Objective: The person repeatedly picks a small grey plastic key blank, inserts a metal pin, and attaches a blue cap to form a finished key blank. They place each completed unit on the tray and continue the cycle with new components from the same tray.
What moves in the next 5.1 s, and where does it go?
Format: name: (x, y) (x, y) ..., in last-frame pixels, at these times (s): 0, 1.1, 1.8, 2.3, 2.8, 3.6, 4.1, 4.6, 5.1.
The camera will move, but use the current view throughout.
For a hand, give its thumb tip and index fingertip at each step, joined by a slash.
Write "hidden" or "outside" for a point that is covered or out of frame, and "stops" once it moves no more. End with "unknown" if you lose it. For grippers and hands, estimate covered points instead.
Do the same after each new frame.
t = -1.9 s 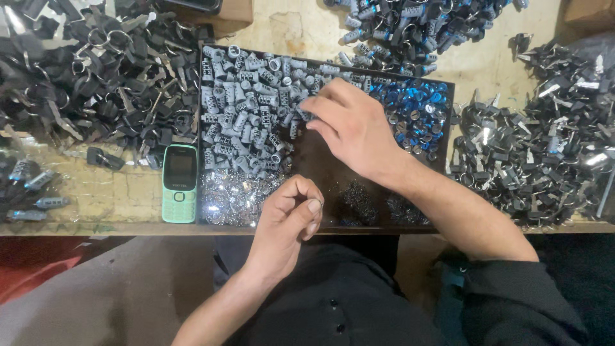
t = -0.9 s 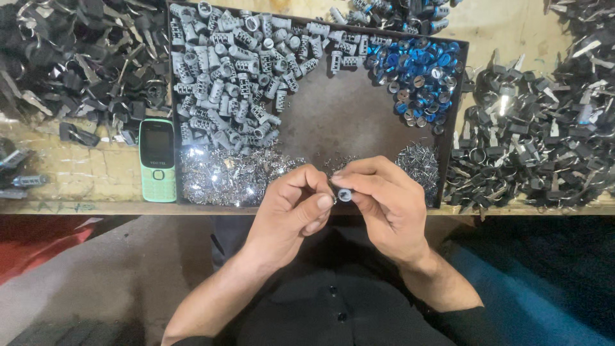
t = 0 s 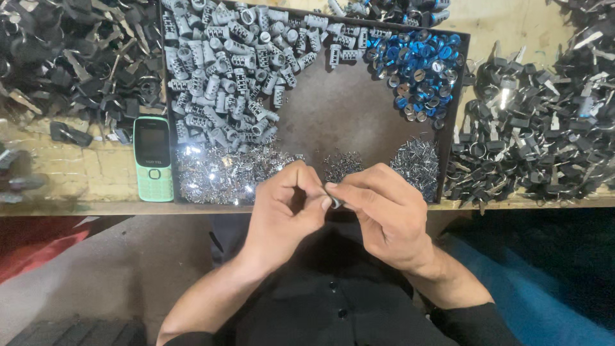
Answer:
grey lock cylinder: (334, 201) (314, 184) (335, 197) (306, 194) (277, 191) (307, 185) (310, 180) (326, 190) (329, 195)
blue metal cap: hidden (378, 129) (343, 192) (311, 189) (279, 186) (312, 182) (314, 176) (333, 190) (334, 195)
black-headed keys on a ring: hidden hidden hidden hidden hidden hidden (539, 124) (370, 191) (358, 204)
left hand: (329, 201)/(315, 202) (316, 189)/(314, 184) (337, 204)/(330, 197) (328, 211)/(329, 198) (281, 191)/(282, 179) (309, 186)/(315, 175) (312, 178)/(317, 168) (336, 196)/(338, 180) (337, 197)/(341, 179)
right hand: (346, 196)/(333, 183) (382, 131)/(384, 122) (347, 200)/(342, 184) (315, 219)/(321, 195) (310, 179)/(304, 173) (466, 160)/(483, 132) (554, 140)/(554, 125) (381, 201)/(385, 174) (368, 209)/(375, 190)

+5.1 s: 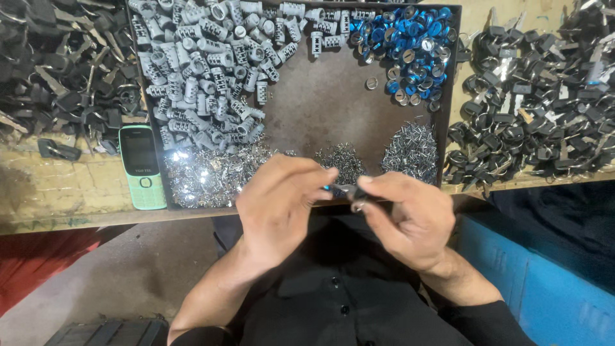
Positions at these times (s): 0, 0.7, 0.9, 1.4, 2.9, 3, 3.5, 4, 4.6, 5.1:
grey lock cylinder: (322, 189) (327, 148) (329, 137) (332, 108) stops
blue metal cap: (327, 188) (331, 144) (332, 131) (334, 100) stops
black-headed keys on a ring: (354, 195) (341, 74) (344, 78) (352, 87) stops
left hand: (329, 191)/(331, 172) (255, 162)/(251, 156) (254, 164)/(250, 159) (302, 194)/(293, 191) (300, 198)/(293, 201) (308, 200)/(301, 203) (328, 200)/(326, 199) (330, 200)/(326, 202) (327, 202)/(324, 203) (339, 202)/(336, 204)
right hand: (364, 200)/(369, 181) (331, 100)/(312, 88) (305, 111)/(277, 93) (312, 188)/(308, 181) (325, 130)/(324, 126) (333, 153)/(331, 146) (343, 198)/(341, 195) (345, 198)/(345, 184) (431, 158)/(434, 151) (415, 173)/(411, 176)

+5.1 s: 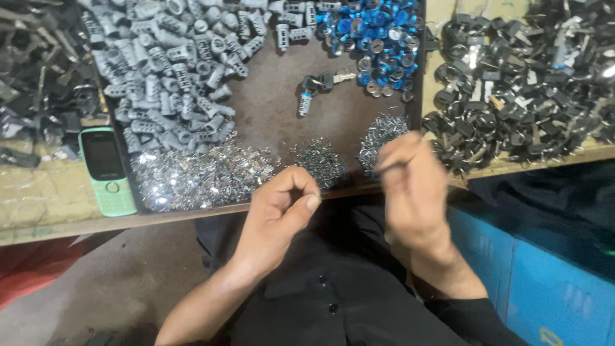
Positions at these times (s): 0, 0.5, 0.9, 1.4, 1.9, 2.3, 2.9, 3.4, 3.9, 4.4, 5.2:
grey lock cylinder: hidden hidden hidden hidden (235, 83) (297, 183) (306, 191) (305, 199) (302, 189) (288, 187) (285, 186)
left hand: (316, 198)/(313, 200) (310, 191)/(310, 194) (315, 198)/(313, 197) (285, 190)/(283, 193) (259, 189)/(260, 192) (279, 186)/(281, 189) (295, 194)/(287, 195) (303, 205)/(286, 204) (299, 203)/(300, 195) (287, 184)/(281, 182) (287, 187)/(281, 184)
right hand: (390, 164)/(386, 167) (320, 196)/(332, 191) (321, 203)/(335, 194) (331, 123)/(339, 109) (253, 95)/(233, 76) (299, 180)/(292, 168) (300, 192)/(309, 176) (306, 190)/(306, 186) (305, 191)/(316, 185) (351, 108)/(355, 88) (374, 83)/(365, 76)

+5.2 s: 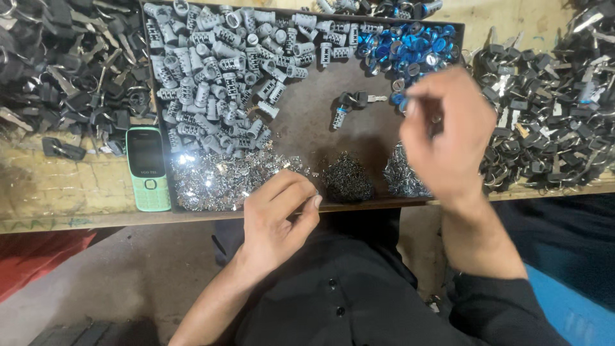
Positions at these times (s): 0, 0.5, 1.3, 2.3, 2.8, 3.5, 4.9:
black-headed keys on a ring: (359, 99) (359, 99) (359, 99) (359, 99) (359, 99) (362, 108) (347, 218)
grey lock cylinder: (315, 198) (335, 205) (328, 203) (328, 211) (316, 204) (300, 194) (326, 212)
blue metal cap: (405, 104) (339, 203) (333, 203) (337, 205) (323, 200) (304, 192) (332, 212)
left hand: (316, 198)/(312, 195) (339, 212)/(332, 203) (335, 210)/(325, 204) (331, 219)/(326, 211) (325, 213)/(310, 164) (305, 198)/(305, 184) (330, 218)/(326, 200)
right hand: (410, 106)/(403, 100) (350, 212)/(343, 192) (332, 220)/(342, 203) (343, 214)/(339, 196) (325, 243)/(329, 203) (366, 107)/(365, 88) (345, 205)/(348, 201)

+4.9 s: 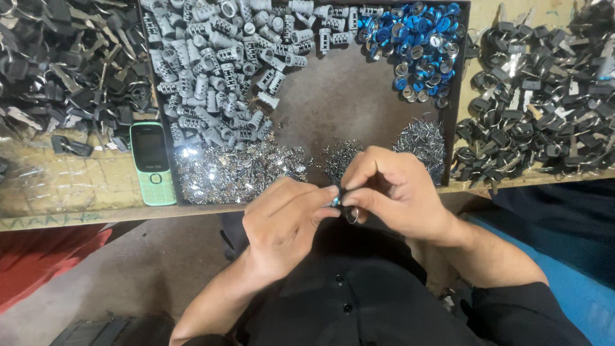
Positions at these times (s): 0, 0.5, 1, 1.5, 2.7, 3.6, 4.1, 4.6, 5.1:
small silver metal plate: hidden hidden (280, 170) (279, 171) (304, 200) (333, 186) (344, 194) (340, 190) (335, 195)
left hand: (334, 209)/(330, 190) (269, 192)/(268, 172) (273, 180)/(270, 175) (274, 175)/(271, 173) (300, 203)/(300, 206) (325, 188)/(323, 191) (336, 194)/(334, 196) (335, 191)/(334, 190) (331, 194)/(331, 193)
right hand: (350, 195)/(353, 191) (324, 139)/(304, 124) (303, 138)/(300, 128) (295, 123)/(286, 115) (351, 152)/(327, 144) (341, 185)/(339, 184) (353, 194)/(350, 190) (400, 168)/(399, 146) (439, 153)/(441, 144)

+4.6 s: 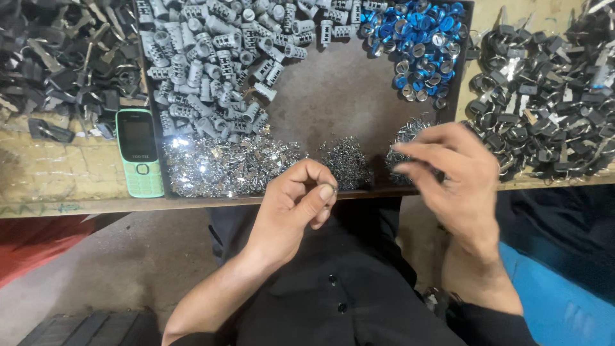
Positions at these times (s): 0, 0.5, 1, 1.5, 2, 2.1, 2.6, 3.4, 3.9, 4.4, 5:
small silver metal plate: (335, 188) (330, 193) (348, 194) (346, 191) (347, 194) (348, 195) (321, 187) (329, 185) (342, 193) hidden hidden
grey lock cylinder: hidden hidden hidden hidden hidden hidden hidden (350, 178) (345, 192) (341, 202) (344, 187)
left hand: (330, 189)/(330, 188) (326, 192)/(327, 191) (344, 194)/(342, 197) (338, 187)/(339, 190) (342, 193)/(339, 194) (342, 193)/(340, 194) (316, 185)/(313, 190) (323, 183)/(320, 186) (328, 191)/(325, 193) (340, 204)/(321, 203) (335, 202)/(341, 193)
right hand: (397, 169)/(397, 146) (435, 154)/(438, 146) (381, 193)/(385, 189) (348, 191)/(360, 188) (351, 194)/(362, 188) (351, 194)/(359, 184) (269, 98)/(265, 76) (353, 174)/(345, 164) (340, 194)/(349, 179) (338, 195)/(349, 191) (330, 191)/(351, 185)

